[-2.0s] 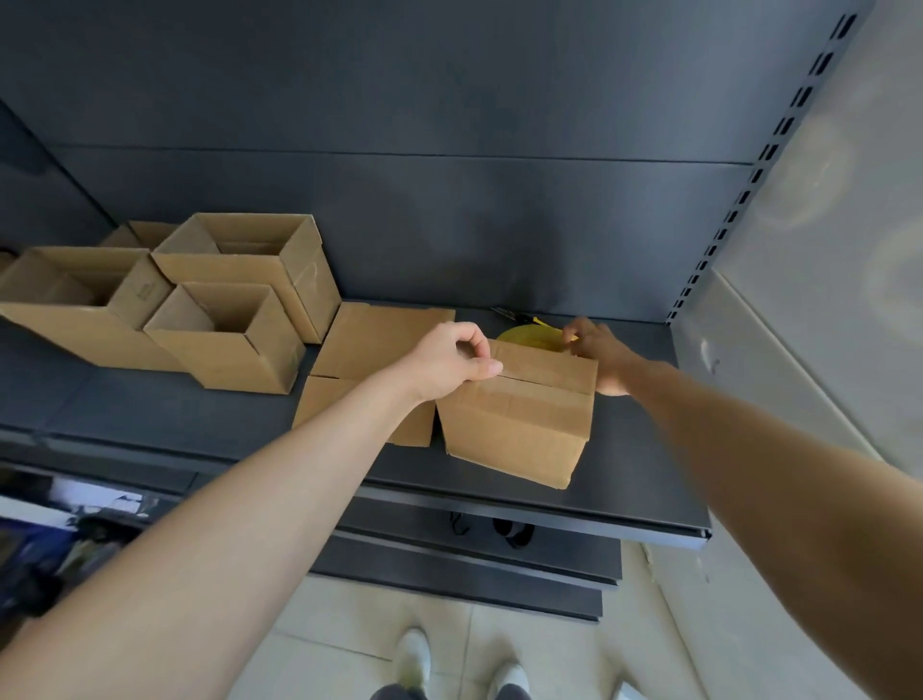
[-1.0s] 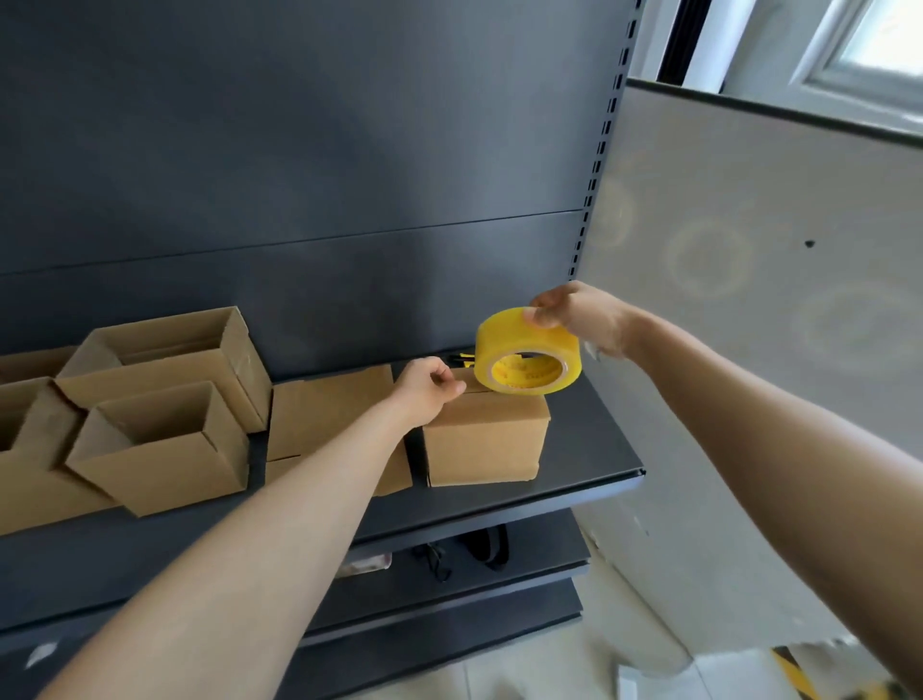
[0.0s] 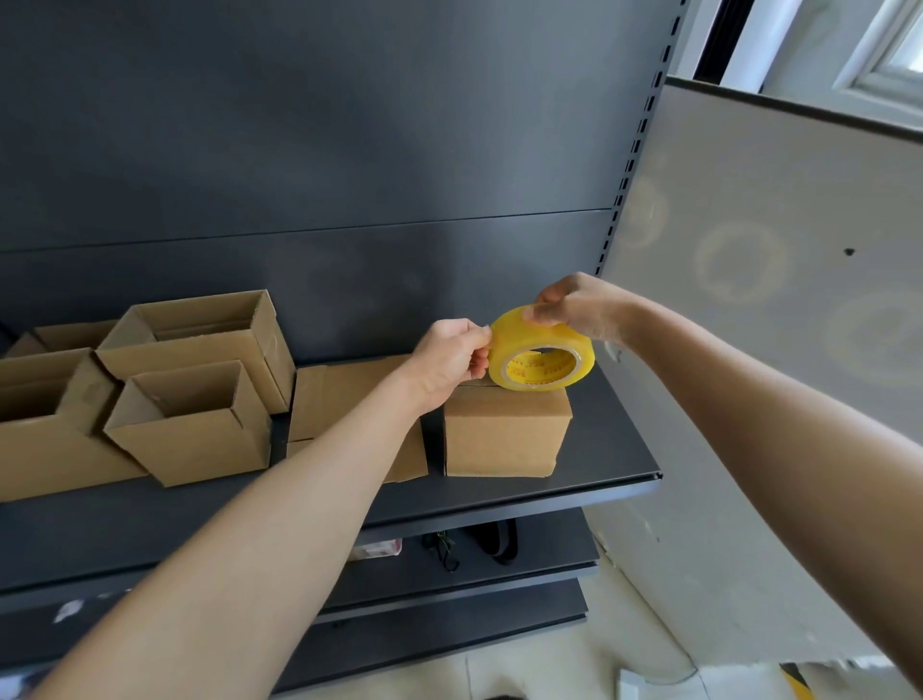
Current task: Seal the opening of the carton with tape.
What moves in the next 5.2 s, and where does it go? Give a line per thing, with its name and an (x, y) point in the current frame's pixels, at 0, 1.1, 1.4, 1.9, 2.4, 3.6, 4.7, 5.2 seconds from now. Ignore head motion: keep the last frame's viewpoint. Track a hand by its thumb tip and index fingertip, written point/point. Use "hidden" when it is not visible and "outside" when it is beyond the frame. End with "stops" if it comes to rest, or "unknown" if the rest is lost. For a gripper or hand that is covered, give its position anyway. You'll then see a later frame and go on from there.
small brown cardboard carton: (505, 426) (505, 426) (505, 426) (505, 426) (505, 426) (508, 415) (511, 402) (507, 402)
yellow roll of packing tape: (541, 349) (606, 369) (566, 366) (543, 358) (540, 356) (546, 351) (619, 374) (609, 395)
left hand: (489, 334)/(485, 350) (460, 356)/(469, 356) (437, 368)/(439, 368) (421, 376)/(424, 374) (429, 381)/(436, 389) (496, 415)/(472, 349) (498, 408)/(468, 349) (468, 358)/(444, 370)
right hand: (519, 312)/(529, 322) (540, 341)/(577, 341) (514, 346)/(534, 343) (485, 351)/(495, 341) (481, 353)/(495, 343) (482, 336)/(534, 321) (556, 364)/(602, 357) (557, 368)/(600, 370)

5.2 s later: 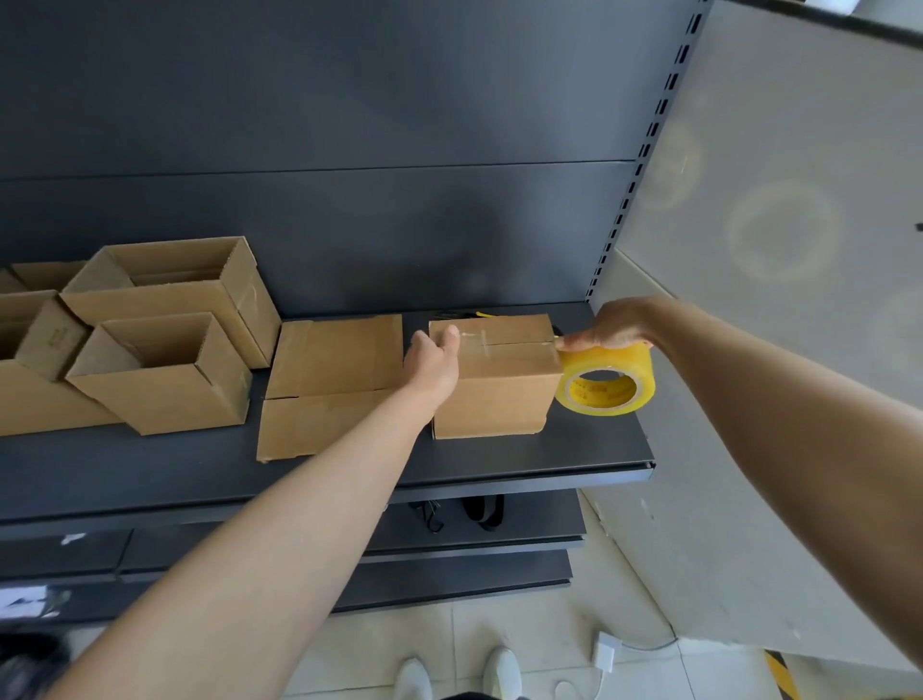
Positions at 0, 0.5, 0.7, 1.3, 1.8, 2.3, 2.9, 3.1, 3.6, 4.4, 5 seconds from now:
small brown cardboard carton: (495, 375) (495, 380) (492, 379) (442, 360) (448, 350) (457, 312) stops
yellow roll of packing tape: (604, 378) (598, 410) (586, 427) (502, 435) (492, 452) (476, 423) (469, 409) (466, 409) (466, 408) (463, 410) (495, 417)
yellow and black utility knife: (485, 313) (485, 313) (485, 313) (485, 313) (485, 313) (485, 313) (513, 320) (512, 322) (549, 318) (505, 356) (580, 366)
left hand: (450, 327)/(428, 337) (473, 310)/(434, 331) (501, 327)/(450, 305) (496, 365)/(457, 315) (484, 373)/(453, 297) (453, 371)/(415, 386) (449, 363)/(441, 369) (449, 363)/(439, 368) (451, 357)/(439, 364) (451, 362)/(447, 374) (483, 371)/(478, 371)
right hand: (548, 344)/(599, 348) (548, 363)/(590, 377) (543, 372)/(579, 385) (497, 414)/(495, 417) (467, 415)/(484, 431) (469, 399)/(462, 413) (514, 331)/(520, 310) (514, 338)/(520, 318) (550, 338)/(550, 327) (522, 363)/(511, 353) (578, 378)/(574, 362)

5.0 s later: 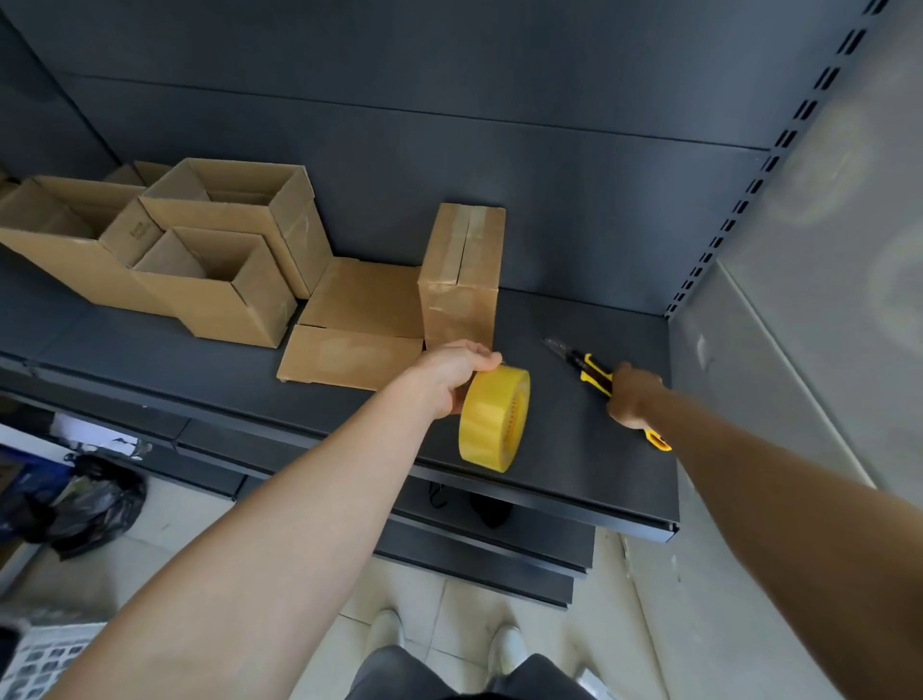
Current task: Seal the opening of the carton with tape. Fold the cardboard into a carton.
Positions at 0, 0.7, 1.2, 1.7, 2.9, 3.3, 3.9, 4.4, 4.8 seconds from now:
small brown cardboard carton: (461, 279) (461, 279) (461, 279) (461, 279) (495, 297) (490, 269) (464, 274) (412, 252) (365, 289)
yellow roll of packing tape: (493, 417) (572, 395) (599, 419) (603, 425) (592, 421) stops
yellow and black utility knife: (613, 390) (603, 360) stops
left hand: (501, 364)/(495, 362) (551, 341)/(549, 345) (557, 400)/(545, 401) (445, 320)/(447, 321) (430, 299)/(414, 289) (440, 254)/(420, 254) (415, 287)/(396, 243) (370, 253)/(363, 257) (303, 302)/(320, 292)
right hand: (620, 403)/(623, 383) (581, 367)/(594, 375) (612, 380)/(613, 377) (605, 368)/(604, 359) (487, 214)/(516, 226) (547, 190)/(553, 238) (512, 261)/(521, 282) (479, 289)/(483, 278) (457, 326)/(446, 325)

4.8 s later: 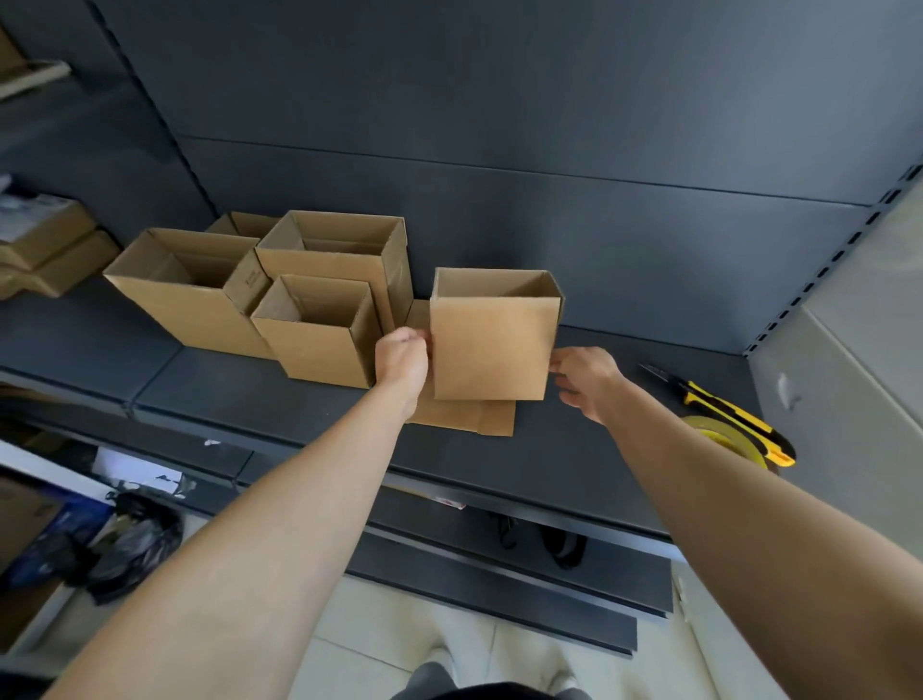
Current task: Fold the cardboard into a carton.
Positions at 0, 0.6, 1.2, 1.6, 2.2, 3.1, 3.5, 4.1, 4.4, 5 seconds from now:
small brown cardboard carton: (493, 335) (467, 321) (431, 331) (456, 305) (457, 289) stops
brown cardboard carton with flaps: (459, 401) (459, 401) (472, 388) (551, 381) (603, 383) (621, 372) (596, 407) (600, 390) (587, 381) (586, 377)
left hand: (419, 346)/(437, 337) (404, 307)/(405, 305) (363, 323)/(374, 321) (393, 300)/(386, 294) (399, 266)/(395, 269) (571, 253)/(501, 260) (526, 312)/(467, 307) (511, 306)/(488, 308) (524, 304)/(488, 311) (537, 307)/(492, 309)
right hand: (565, 368)/(548, 366) (547, 348)/(531, 356) (510, 383)/(510, 374) (608, 372)/(607, 373) (675, 368)/(678, 368) (660, 305)/(628, 311) (594, 332)/(588, 333) (628, 354)/(617, 345) (611, 310)/(623, 312) (616, 333)/(691, 293)

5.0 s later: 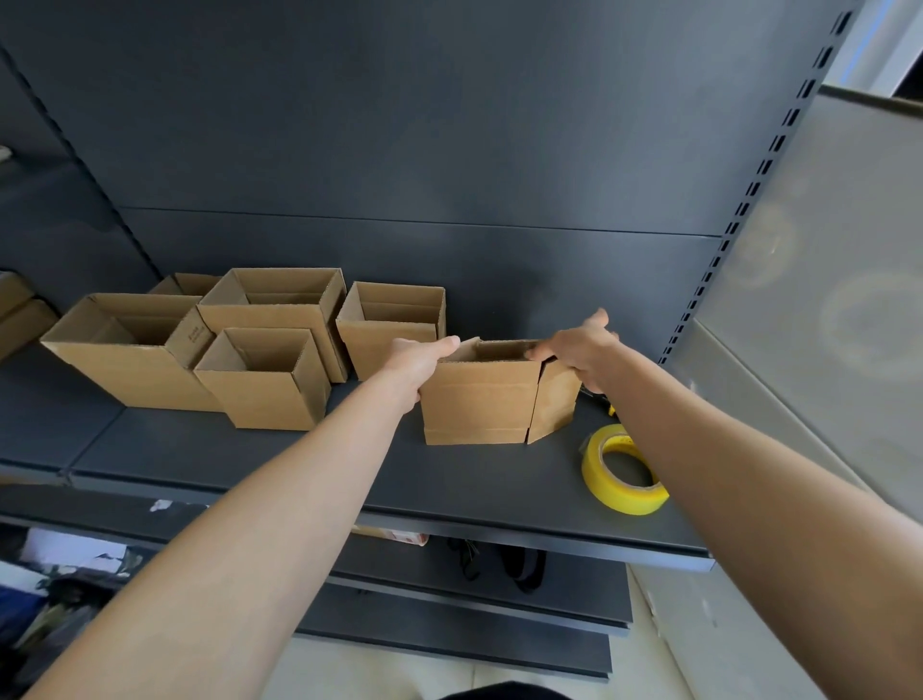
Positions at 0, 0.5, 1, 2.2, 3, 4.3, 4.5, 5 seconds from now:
brown cardboard carton with flaps: (496, 393) (489, 397) (489, 399) (495, 400) (484, 405) (501, 418) (499, 424) (499, 427)
left hand: (459, 338)/(423, 343) (430, 337)/(408, 348) (432, 338)/(417, 353) (446, 355)/(435, 361) (445, 376)/(448, 362) (484, 403)/(471, 376) (484, 408)/(470, 384) (475, 405)/(467, 387)
right hand: (529, 355)/(592, 316) (529, 385)/(542, 320) (516, 382)/(533, 329) (533, 323)/(544, 337) (530, 327)/(536, 344) (550, 406)/(554, 377) (545, 413)/(546, 385) (548, 404)/(539, 387)

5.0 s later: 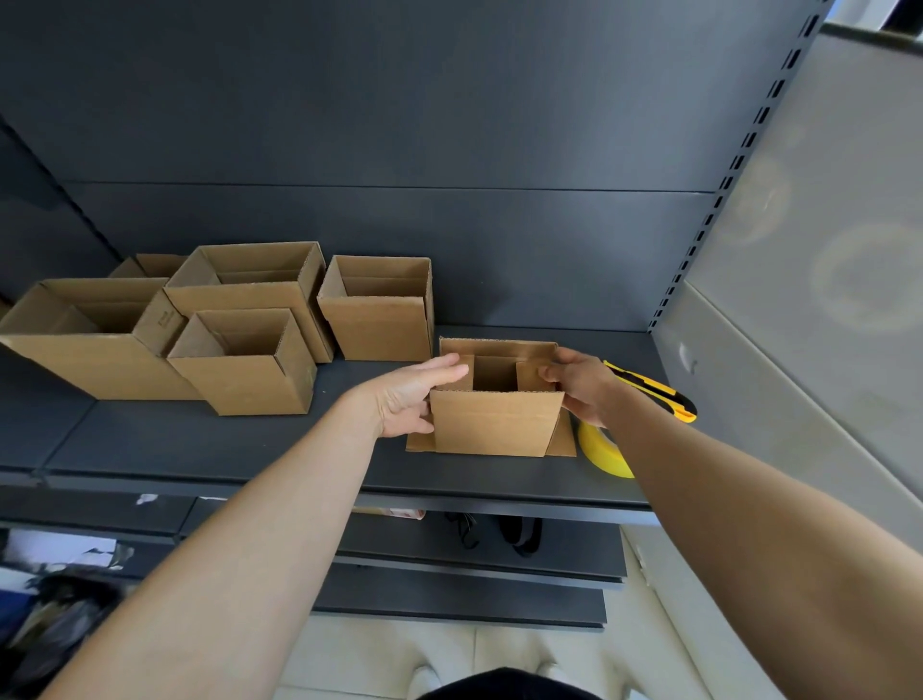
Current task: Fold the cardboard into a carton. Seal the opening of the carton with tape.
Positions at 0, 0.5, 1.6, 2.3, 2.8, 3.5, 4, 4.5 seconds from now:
yellow roll of packing tape: (614, 443) (614, 443) (614, 443) (626, 430) (625, 387) (527, 370) (522, 361) (512, 355)
left hand: (469, 379)/(459, 360) (453, 404)/(460, 365) (467, 398)/(446, 348) (476, 381)/(474, 370) (475, 382)/(473, 371) (469, 347)/(468, 370) (474, 363)/(476, 372) (473, 359)/(482, 365)
right hand: (543, 374)/(533, 357) (536, 385)/(534, 363) (522, 377)/(518, 357) (609, 435)/(615, 424) (619, 382)/(626, 370) (530, 366)/(522, 366) (528, 359)/(519, 362) (521, 351)/(515, 352)

